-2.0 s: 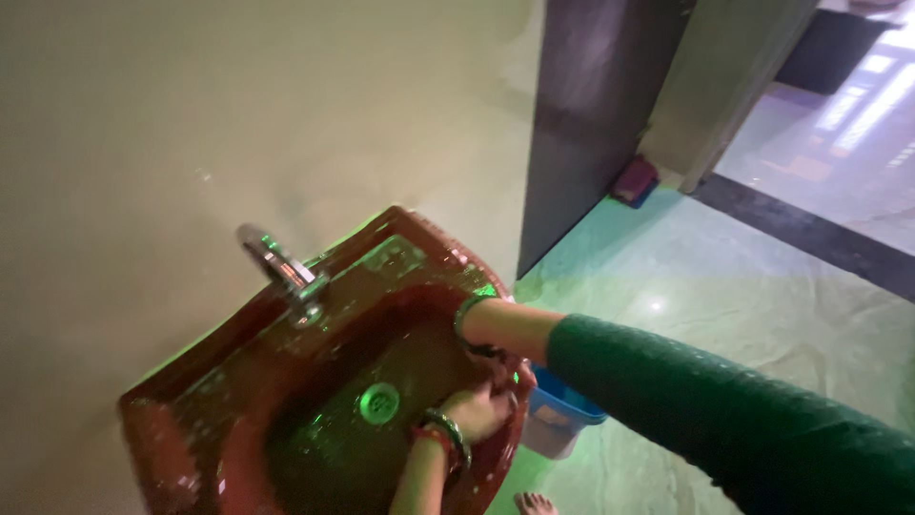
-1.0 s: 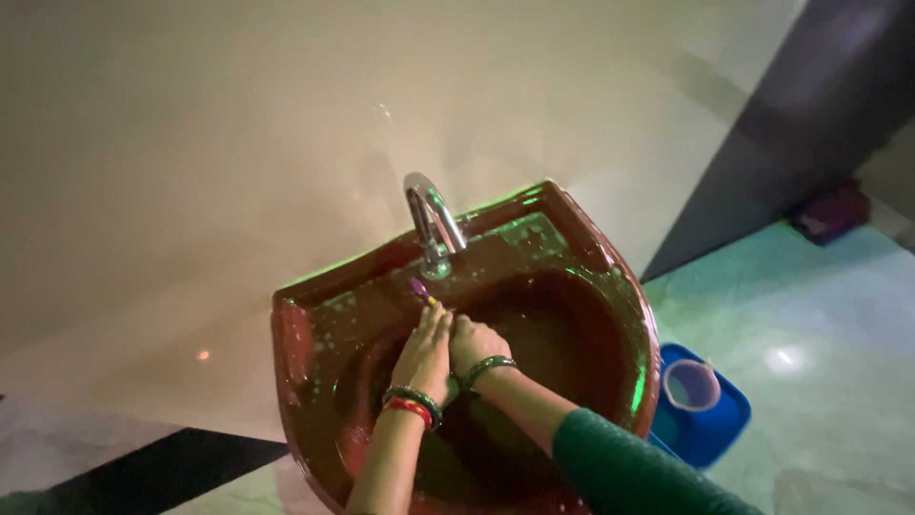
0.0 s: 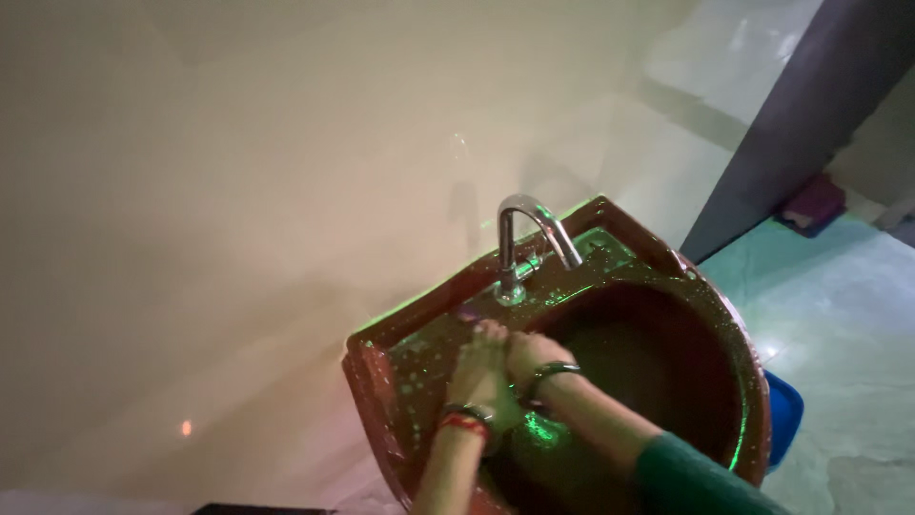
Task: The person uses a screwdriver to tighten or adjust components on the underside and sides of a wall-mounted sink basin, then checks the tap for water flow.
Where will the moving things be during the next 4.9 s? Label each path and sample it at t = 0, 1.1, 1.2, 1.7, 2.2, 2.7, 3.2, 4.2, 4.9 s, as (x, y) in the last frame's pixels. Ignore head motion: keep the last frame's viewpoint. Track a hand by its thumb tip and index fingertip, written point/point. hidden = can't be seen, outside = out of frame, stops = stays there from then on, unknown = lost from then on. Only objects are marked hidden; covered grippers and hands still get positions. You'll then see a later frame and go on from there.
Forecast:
purple and yellow toothbrush: (483, 325) (488, 281) (492, 280) (501, 283) (491, 280) (481, 277) (483, 273) (487, 275) (507, 299)
left hand: (526, 398)/(498, 324) (552, 347)/(503, 286) (557, 351)/(506, 290) (584, 339)/(519, 281) (554, 324)/(510, 274) (554, 338)/(503, 272) (552, 333)/(503, 262) (548, 343)/(507, 262) (577, 360)/(525, 287)
right hand: (514, 356)/(518, 359) (529, 304)/(531, 309) (529, 297)/(532, 304) (548, 317)/(554, 297) (532, 278)/(530, 277) (524, 287)/(533, 290) (523, 282)/(526, 288) (514, 288)/(523, 296) (537, 308)/(543, 312)

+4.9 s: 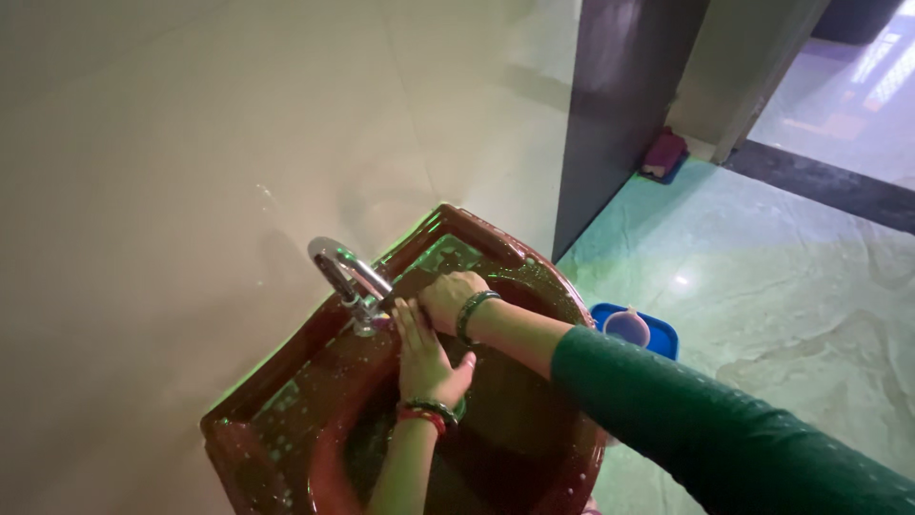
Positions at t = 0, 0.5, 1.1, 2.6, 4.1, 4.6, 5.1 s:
purple and yellow toothbrush: (393, 315) (400, 303) (402, 313) (405, 332) (396, 343) (391, 350) (382, 338)
left hand: (472, 354)/(405, 299) (459, 343)/(422, 290) (425, 366)/(399, 303) (408, 380)/(427, 320) (388, 402)/(413, 335) (463, 417)/(409, 337) (365, 349)/(356, 335)
right hand: (424, 315)/(436, 317) (437, 335)/(443, 332) (409, 329)/(417, 337) (434, 350)/(438, 362) (424, 394)/(427, 389) (433, 394)/(445, 386) (379, 379)/(385, 386)

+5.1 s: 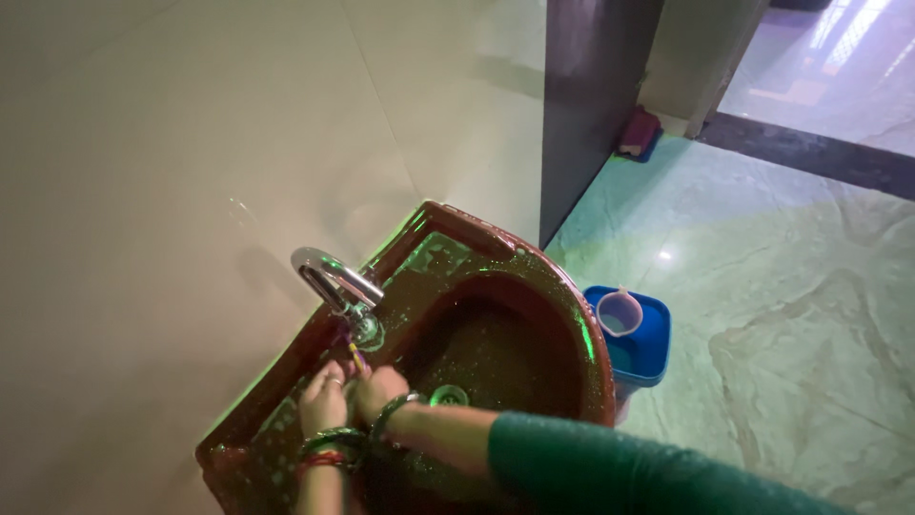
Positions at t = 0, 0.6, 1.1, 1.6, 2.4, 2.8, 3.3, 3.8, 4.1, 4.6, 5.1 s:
purple and yellow toothbrush: (356, 353) (312, 313) (293, 302) (288, 299) (302, 326) (277, 299) (325, 308) (337, 316) (327, 328) (356, 309) (381, 268)
left hand: (339, 368)/(328, 353) (310, 340)/(301, 302) (299, 330)/(287, 297) (291, 316)/(280, 289) (302, 347)/(290, 316) (275, 303)/(269, 283) (314, 328)/(321, 305) (327, 333)/(330, 307) (324, 347)/(319, 317) (341, 313)/(338, 312) (333, 320)/(334, 294)
right hand: (357, 397)/(364, 403) (329, 352)/(327, 342) (304, 351)/(300, 338) (306, 334)/(304, 324) (308, 375)/(305, 350) (274, 336)/(273, 330) (283, 353)/(269, 338) (298, 362)/(287, 356) (300, 385)/(298, 371) (417, 326)/(402, 317) (396, 261)/(389, 248)

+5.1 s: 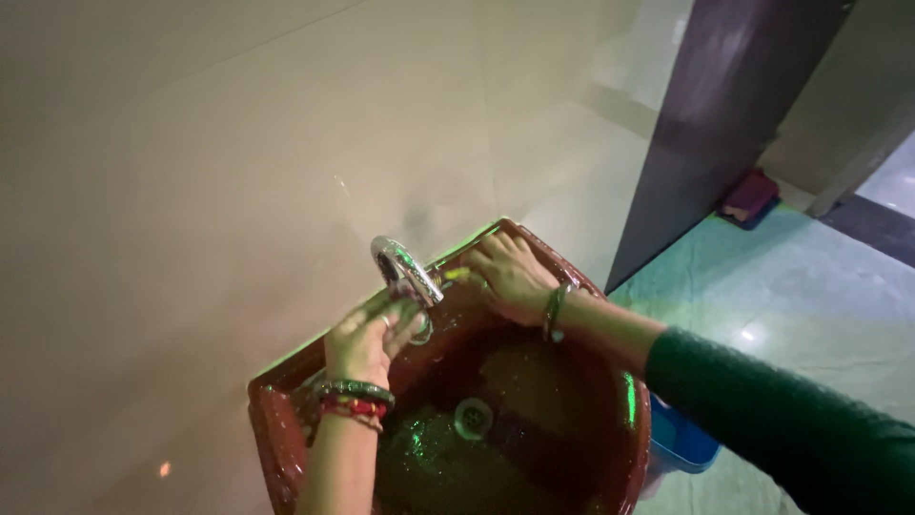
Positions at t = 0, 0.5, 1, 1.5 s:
purple and yellow toothbrush: (445, 279) (440, 262) (418, 249) (428, 253)
left hand: (388, 316)/(395, 292) (385, 306)/(384, 294) (371, 289)/(373, 283) (370, 296)/(356, 282)
right hand: (462, 277)/(457, 262) (456, 267)/(466, 251) (432, 245)/(445, 230) (440, 245)/(460, 232)

